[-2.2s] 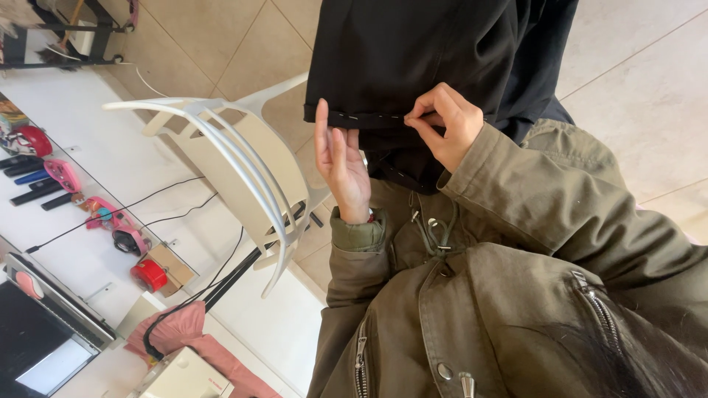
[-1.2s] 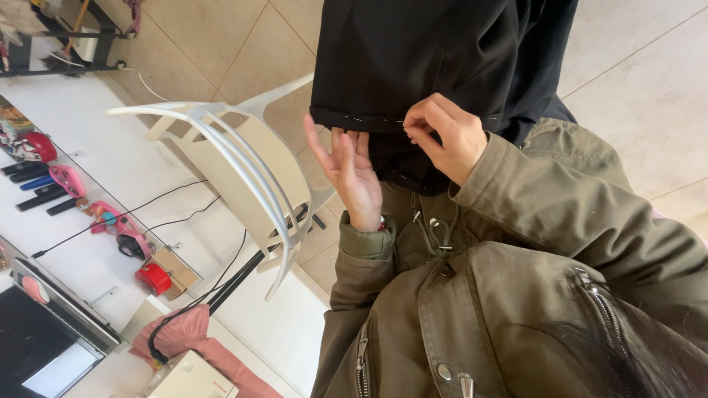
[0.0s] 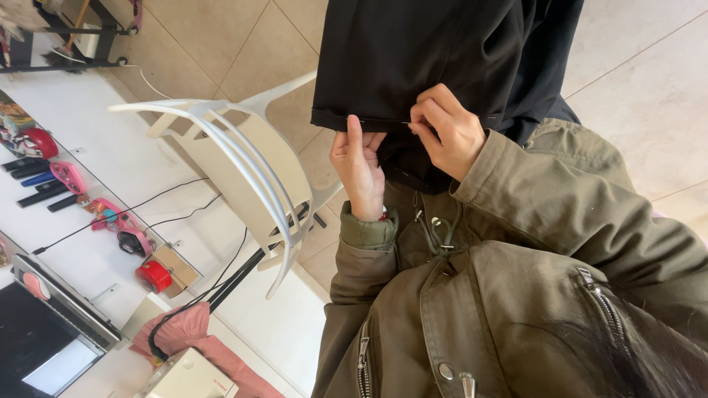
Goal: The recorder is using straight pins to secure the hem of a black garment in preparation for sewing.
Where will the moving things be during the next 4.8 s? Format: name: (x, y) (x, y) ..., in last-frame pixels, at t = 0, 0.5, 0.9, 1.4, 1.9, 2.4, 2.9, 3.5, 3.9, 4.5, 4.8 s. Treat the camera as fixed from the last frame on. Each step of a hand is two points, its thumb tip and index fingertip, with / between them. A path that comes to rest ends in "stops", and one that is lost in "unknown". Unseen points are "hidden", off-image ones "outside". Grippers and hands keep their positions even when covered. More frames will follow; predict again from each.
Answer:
black garment: (434, 75) (433, 75) (434, 76) (434, 76) (432, 76) (433, 76) (433, 76) (426, 71) (420, 79) stops
left hand: (351, 121)/(365, 118) (348, 125)/(363, 124) (350, 126)/(365, 119) (348, 124)/(363, 117) (347, 125)/(362, 116) (347, 126)/(360, 118) (347, 123)/(361, 118) (346, 126)/(360, 125) (342, 127)/(354, 143) (342, 127)/(357, 128) (342, 126)/(357, 129)
right hand: (412, 125)/(416, 120) (413, 119)/(419, 117) (406, 126)/(408, 120) (403, 133)/(409, 127) (411, 128)/(416, 121) (413, 132)/(418, 123) (410, 129)/(416, 121) (437, 165)/(439, 157) outside/(491, 392) (402, 138)/(403, 124) (406, 136)/(408, 123)

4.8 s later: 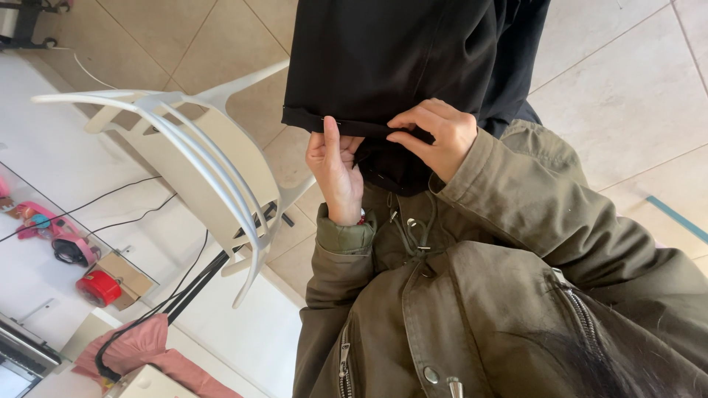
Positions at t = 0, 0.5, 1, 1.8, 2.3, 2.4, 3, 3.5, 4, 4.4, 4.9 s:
left hand: (327, 123)/(342, 127) (328, 123)/(345, 125) (330, 143)/(325, 146) (392, 130)/(394, 121) (393, 129)/(392, 125) (393, 130)/(391, 126) (322, 144)/(317, 136) (311, 123)/(314, 102) (378, 139)/(380, 122) (380, 141)/(383, 130) (382, 141)/(379, 135)
right hand: (394, 136)/(396, 123) (400, 138)/(408, 117) (407, 135)/(417, 114) (407, 135)/(409, 124) (406, 134)/(411, 126) (404, 135)/(409, 123) (404, 133)/(406, 125) (405, 143)/(406, 136) (400, 141)/(404, 140) stops

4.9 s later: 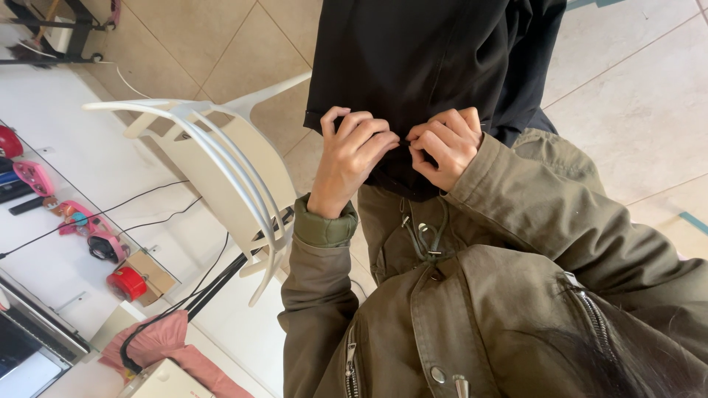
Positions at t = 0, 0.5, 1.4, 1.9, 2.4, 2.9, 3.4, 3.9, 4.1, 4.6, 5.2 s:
left hand: (395, 146)/(392, 139) (393, 142)/(387, 133) (391, 128)/(376, 126) (390, 126)/(377, 125) (388, 124)/(375, 125) (328, 139)/(340, 138) (314, 130)/(324, 124) (308, 122)/(319, 113) (306, 117)/(317, 108) (313, 128)/(323, 115) (374, 131)/(365, 113)
right hand: (417, 142)/(421, 147) (417, 142)/(421, 139) (414, 134)/(420, 128) (417, 139)/(411, 129) (417, 142)/(412, 134) (415, 144)/(406, 133) stops

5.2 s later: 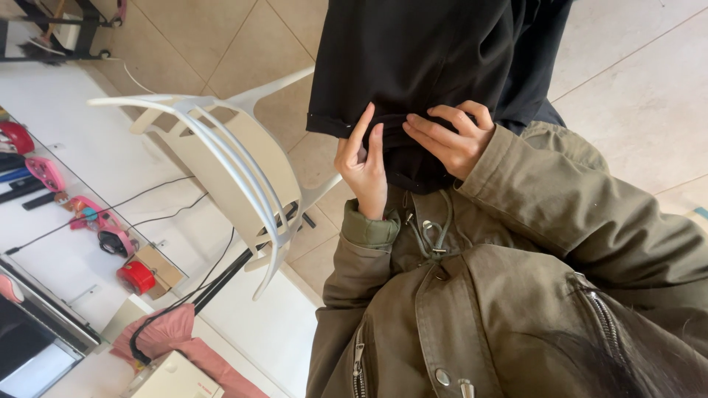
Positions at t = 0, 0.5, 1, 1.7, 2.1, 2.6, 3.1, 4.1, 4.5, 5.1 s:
left hand: (378, 125)/(368, 107) (366, 128)/(355, 108) (393, 126)/(394, 112) (391, 119)/(381, 116) (391, 118)/(377, 113) (389, 114)/(373, 102) (335, 116)/(345, 110) (358, 124)/(329, 105) (381, 125)/(380, 110) (377, 121)/(380, 111)

